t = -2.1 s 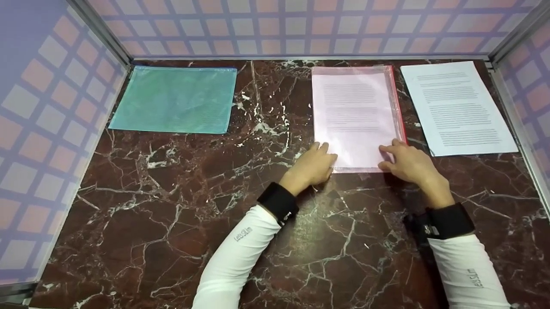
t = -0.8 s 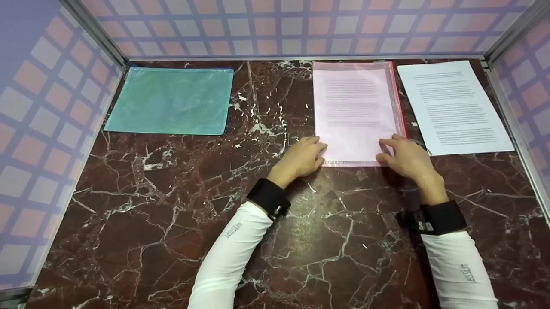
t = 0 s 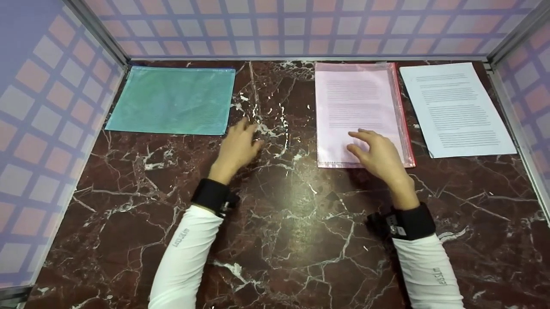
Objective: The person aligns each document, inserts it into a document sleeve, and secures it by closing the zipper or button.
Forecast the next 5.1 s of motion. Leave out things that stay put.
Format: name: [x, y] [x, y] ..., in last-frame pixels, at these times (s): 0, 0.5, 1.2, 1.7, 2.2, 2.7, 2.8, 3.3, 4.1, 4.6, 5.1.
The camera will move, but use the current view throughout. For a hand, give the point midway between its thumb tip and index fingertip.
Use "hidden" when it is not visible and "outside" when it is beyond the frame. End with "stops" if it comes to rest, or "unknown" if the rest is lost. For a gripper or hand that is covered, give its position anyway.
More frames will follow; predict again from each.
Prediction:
green mesh sleeve with blue zipper: [174, 100] [173, 99] [193, 101] [206, 108] [221, 120] [221, 122] [222, 122] [227, 126] [235, 133] [238, 134] [242, 138]
left hand: [257, 130] [225, 123] [233, 138] [243, 151] [257, 166] [233, 141] [229, 140] unknown
right hand: [346, 137] [336, 142] [324, 146] [317, 148] [312, 149] [301, 134] [298, 132] [292, 125] [293, 117] [283, 128] [288, 131]

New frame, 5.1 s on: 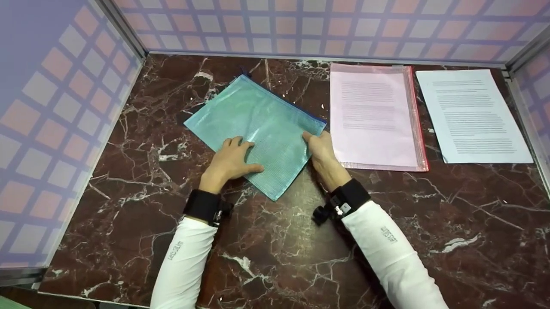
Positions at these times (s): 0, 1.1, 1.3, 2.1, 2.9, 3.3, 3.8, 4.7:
green mesh sleeve with blue zipper: [257, 133] [309, 154] [315, 157] [326, 161] [328, 157] [327, 152] stops
left hand: [255, 151] [261, 125] [255, 116] [263, 119] [265, 122] [275, 113] [280, 111] [292, 116]
right hand: [302, 129] [351, 127] [360, 129] [375, 127] [378, 127] [390, 119] [381, 114] [325, 123]

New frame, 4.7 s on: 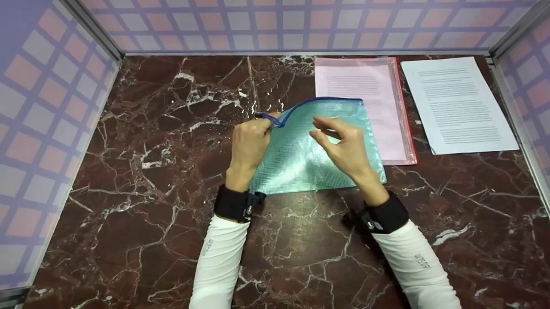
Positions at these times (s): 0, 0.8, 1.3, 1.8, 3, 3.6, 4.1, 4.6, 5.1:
left hand: [276, 116] [277, 121] [276, 119] [276, 117] [279, 120] [285, 124] [288, 124] [282, 123] [277, 122]
right hand: [310, 121] [279, 125] [289, 126] [297, 133] [290, 135] [305, 124] [319, 117] [328, 111] [346, 110]

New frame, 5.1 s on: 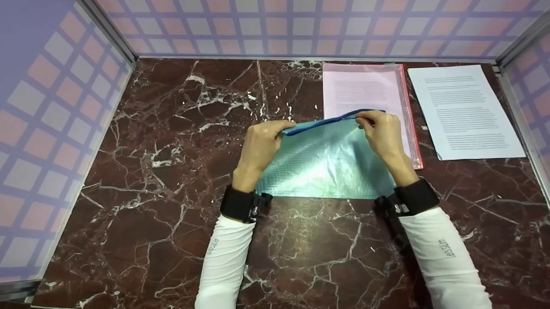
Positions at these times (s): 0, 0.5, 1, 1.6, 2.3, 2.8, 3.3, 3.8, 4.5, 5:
green mesh sleeve with blue zipper: [327, 158] [324, 165] [319, 165] [316, 164] [313, 162] stops
left hand: [286, 124] [279, 121] [270, 119] [265, 119] [257, 118] [254, 118] [258, 119] [258, 119] [262, 119] [264, 116]
right hand: [354, 114] [368, 119] [376, 120] [385, 123] [396, 124] [397, 125] [401, 126] [382, 120] [351, 122] [352, 130]

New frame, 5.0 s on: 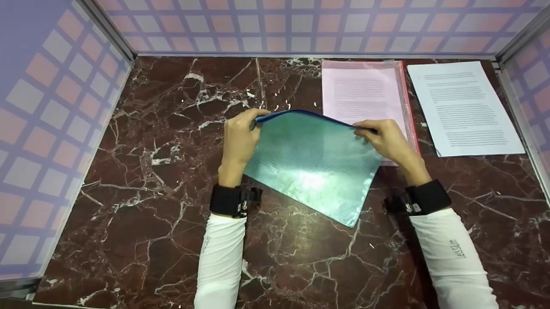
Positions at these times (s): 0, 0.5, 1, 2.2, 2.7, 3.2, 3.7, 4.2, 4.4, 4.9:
green mesh sleeve with blue zipper: [310, 160] [309, 156] [301, 118] [279, 110] [272, 120] [270, 122] [268, 119] [259, 113] stops
left hand: [263, 113] [250, 102] [239, 106] [242, 132] [232, 134] [243, 132] [273, 153] [267, 146] stops
right hand: [351, 127] [350, 126] [351, 120] [314, 134] [308, 139] [305, 151] [301, 167] [288, 160] [288, 160] [324, 141]

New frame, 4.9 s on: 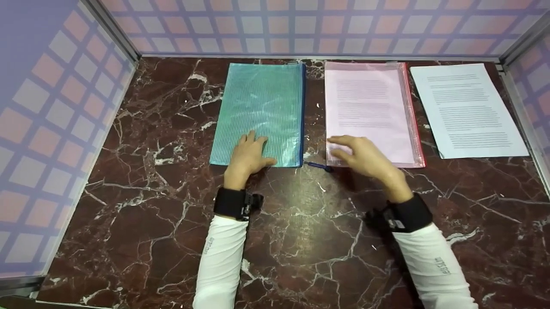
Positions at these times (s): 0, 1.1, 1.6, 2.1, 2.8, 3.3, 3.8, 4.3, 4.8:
white printed document: [467, 109] [467, 109] [467, 109] [468, 109] [471, 107] [480, 111] [447, 114] [399, 107] [357, 114]
right hand: [326, 142] [444, 131] [439, 139] [443, 137] [451, 134] [459, 126] [437, 126] [394, 131] [356, 139]

